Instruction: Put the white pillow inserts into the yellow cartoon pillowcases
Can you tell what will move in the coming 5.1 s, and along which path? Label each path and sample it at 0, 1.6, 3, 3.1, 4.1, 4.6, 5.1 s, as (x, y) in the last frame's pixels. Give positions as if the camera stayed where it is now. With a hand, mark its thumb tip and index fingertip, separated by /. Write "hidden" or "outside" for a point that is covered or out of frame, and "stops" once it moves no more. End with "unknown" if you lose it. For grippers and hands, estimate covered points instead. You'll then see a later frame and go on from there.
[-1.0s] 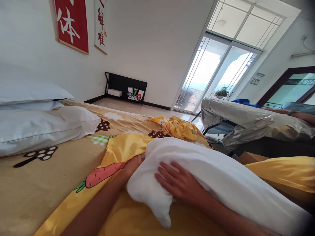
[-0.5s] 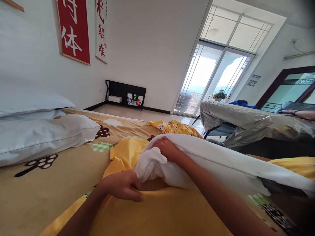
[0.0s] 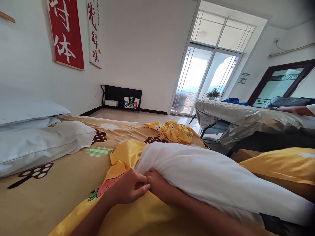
white pillow insert: (207, 176) (227, 199) (231, 197) (231, 198) (239, 211) (229, 207) hidden
yellow carrot-print pillowcase: (125, 200) (141, 228) (120, 185) (118, 192) (130, 198) (128, 226) (137, 206)
left hand: (147, 189)/(137, 192) (169, 205)/(159, 203) (143, 161)/(142, 161) (143, 159)/(143, 159) (168, 148)/(167, 144) (157, 154)/(157, 150) (169, 178)/(169, 175)
right hand: (141, 182)/(145, 195) (172, 223)/(168, 222) (167, 194)/(164, 171) (169, 195)/(163, 174) (168, 189)/(160, 182) (169, 171)/(162, 166) unknown

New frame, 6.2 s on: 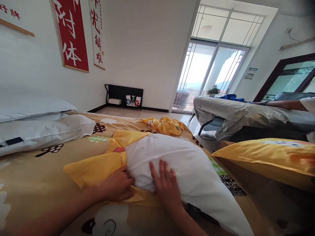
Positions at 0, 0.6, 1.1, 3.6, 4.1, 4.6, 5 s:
white pillow insert: (182, 172) (178, 154) (183, 168) (162, 139) (159, 141) (157, 140) (168, 135)
yellow carrot-print pillowcase: (108, 164) (106, 170) (120, 175) (130, 121) (126, 128) (127, 128) (146, 123)
left hand: (134, 194)/(129, 190) (146, 174)/(144, 177) (101, 179)/(102, 181) (135, 131)/(131, 130) (121, 123)/(117, 121) (120, 125)/(120, 128) (144, 140)/(148, 136)
right hand: (161, 174)/(155, 160) (149, 165)/(145, 167) (151, 180)/(148, 173) (139, 130)/(137, 130) (139, 132)/(144, 138) (139, 137)/(141, 140) (153, 130)/(148, 121)

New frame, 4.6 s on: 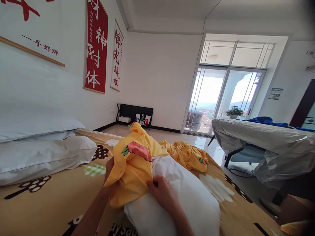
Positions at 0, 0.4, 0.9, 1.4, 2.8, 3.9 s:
white pillow insert: (180, 193) (214, 209) (178, 231) (214, 220) (199, 205) (193, 204)
yellow carrot-print pillowcase: (133, 164) (164, 168) (174, 168) (160, 165) (145, 169) (140, 167)
left hand: (124, 158)/(123, 162) (161, 207)/(166, 193) (144, 174)/(150, 172) (146, 205)/(154, 175) (134, 187)/(151, 188) (135, 177)/(137, 183)
right hand: (149, 180)/(152, 188) (177, 187)/(168, 167) (193, 173)/(189, 164) (173, 176)/(168, 169) (150, 192)/(150, 195) (149, 181)/(148, 186)

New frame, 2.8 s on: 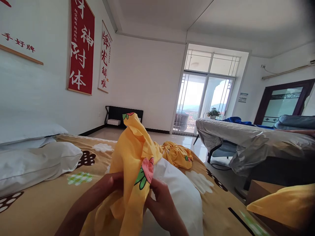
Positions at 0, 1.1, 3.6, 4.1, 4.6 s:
white pillow insert: (180, 197) (175, 197) hidden (147, 190) (148, 179)
yellow carrot-print pillowcase: (132, 170) (127, 169) hidden (86, 174) (93, 172)
left hand: (120, 189)/(138, 188) (121, 179)/(124, 185) unknown
right hand: (136, 193)/(137, 195) (136, 181)/(135, 187) (148, 180)/(154, 194) (139, 224)/(135, 204) (155, 179)/(143, 172)

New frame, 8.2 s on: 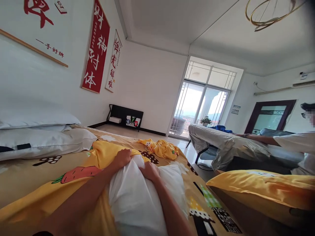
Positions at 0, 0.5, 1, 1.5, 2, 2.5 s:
white pillow insert: (145, 197) (167, 178) (195, 154) (185, 165) (177, 166) (180, 169)
yellow carrot-print pillowcase: (89, 184) (97, 175) (131, 138) (140, 149) (138, 151) (140, 146)
left hand: (132, 154)/(131, 154) (149, 155)/(154, 151) (164, 147)/(167, 146) (141, 150)/(142, 150) (117, 135)/(119, 137) (121, 137)/(123, 136)

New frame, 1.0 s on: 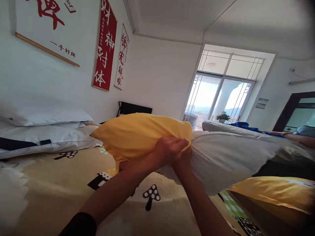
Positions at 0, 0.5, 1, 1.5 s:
white pillow insert: (217, 157) (200, 167) (191, 167) (195, 172)
yellow carrot-print pillowcase: (140, 136) (150, 149) (147, 150) (150, 145)
left hand: (178, 147)/(181, 147) (151, 150)/(152, 150) (126, 133)/(127, 135) (130, 135)/(131, 135)

